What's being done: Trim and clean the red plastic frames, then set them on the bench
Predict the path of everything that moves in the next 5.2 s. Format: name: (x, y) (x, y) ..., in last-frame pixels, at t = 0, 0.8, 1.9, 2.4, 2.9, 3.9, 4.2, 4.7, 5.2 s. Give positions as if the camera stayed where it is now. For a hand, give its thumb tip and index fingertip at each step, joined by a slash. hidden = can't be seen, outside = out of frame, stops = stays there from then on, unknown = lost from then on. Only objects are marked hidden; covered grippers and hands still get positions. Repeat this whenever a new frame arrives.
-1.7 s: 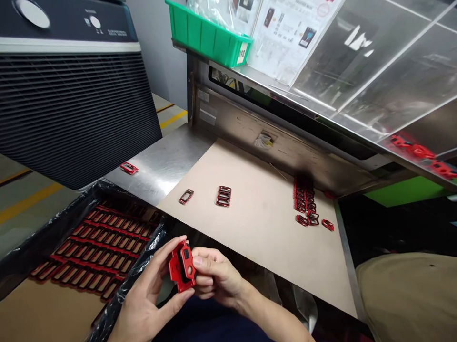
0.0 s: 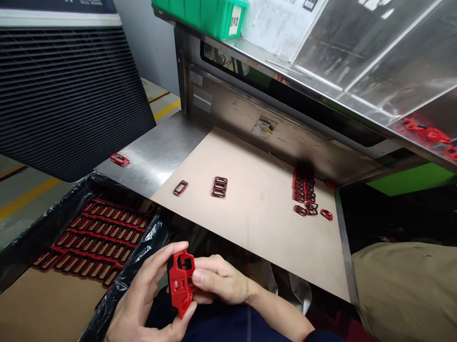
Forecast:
red and black plastic frame: (181, 281) (194, 282) hidden hidden (204, 294) (201, 296) (204, 295) (208, 295) (211, 295)
small metal nippers: hidden hidden (228, 265) (214, 283) (225, 275) stops
left hand: (180, 289)/(172, 247) (193, 292)/(187, 248) unknown
right hand: (195, 278)/(195, 291) (204, 280)/(181, 266) (219, 290)/(217, 255) (209, 294)/(208, 271) (225, 292)/(216, 263) (221, 288)/(218, 263) (222, 287)/(218, 263) (225, 285)/(221, 262) (227, 278)/(220, 264)

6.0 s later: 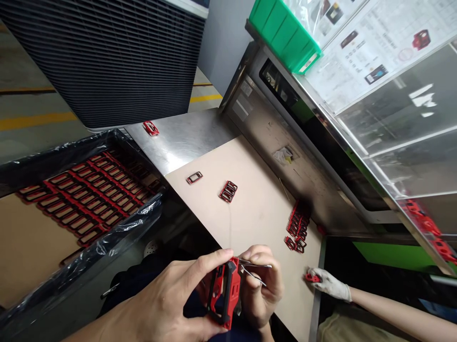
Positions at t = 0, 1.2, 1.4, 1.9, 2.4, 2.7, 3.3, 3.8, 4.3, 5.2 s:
red and black plastic frame: (224, 292) (224, 293) (223, 294) (223, 297) (224, 300) (225, 301) (226, 299) (226, 300) (225, 299) (207, 284)
small metal nippers: (251, 269) (249, 279) (248, 280) (248, 283) (255, 279) (251, 300) (250, 303) (251, 305) (250, 302) (257, 280)
left hand: (216, 321)/(232, 254) (214, 320)/(231, 255) (213, 323)/(234, 254) (214, 328)/(231, 256) (213, 325)/(230, 258) (225, 316)/(235, 261) (221, 321)/(233, 260) (221, 326)/(235, 263) (222, 321)/(235, 258) (204, 315)/(212, 247)
right hand: (256, 273)/(248, 263) (247, 289)/(242, 268) (248, 288)/(242, 269) (248, 289)/(240, 272) (261, 286)/(253, 274) (249, 311)/(243, 287) (243, 311)/(241, 289) (243, 313)/(242, 291) (243, 310)/(241, 289) (270, 303)/(256, 274)

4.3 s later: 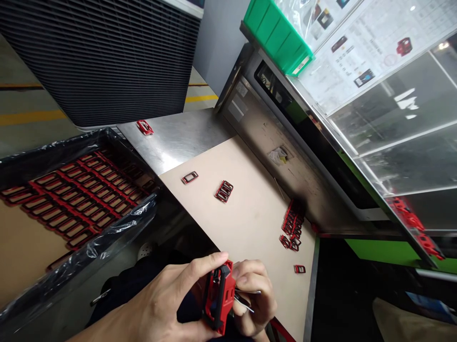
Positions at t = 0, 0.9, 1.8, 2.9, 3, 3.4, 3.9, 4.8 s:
red and black plastic frame: (220, 296) (205, 282) hidden (216, 263) (214, 264) (222, 267) (220, 261) (216, 251)
small metal nippers: (244, 298) (251, 276) (244, 290) (245, 265) (243, 268) (243, 309) (235, 292) (230, 257)
left hand: (217, 319)/(230, 256) (199, 313)/(206, 245) unknown
right hand: (237, 307)/(236, 286) (264, 299)/(251, 270) (247, 328)/(240, 279) (240, 264)/(224, 279) (235, 265)/(220, 276) (220, 282)/(208, 275) (217, 275)/(205, 270) (217, 257)/(206, 262)

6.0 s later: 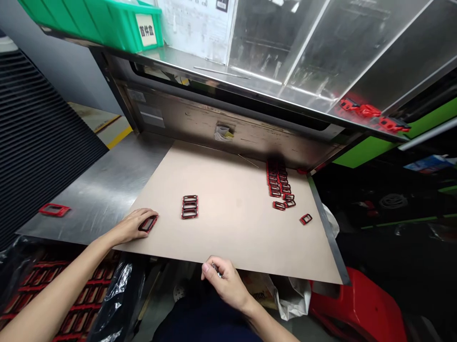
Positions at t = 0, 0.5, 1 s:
small metal nippers: (216, 271) (220, 265) (224, 265)
left hand: (157, 222)/(157, 216) (153, 223)/(155, 212) (190, 217)/(188, 217)
right hand: (199, 263)/(203, 282) (204, 258)/(206, 275) (208, 257)/(211, 275)

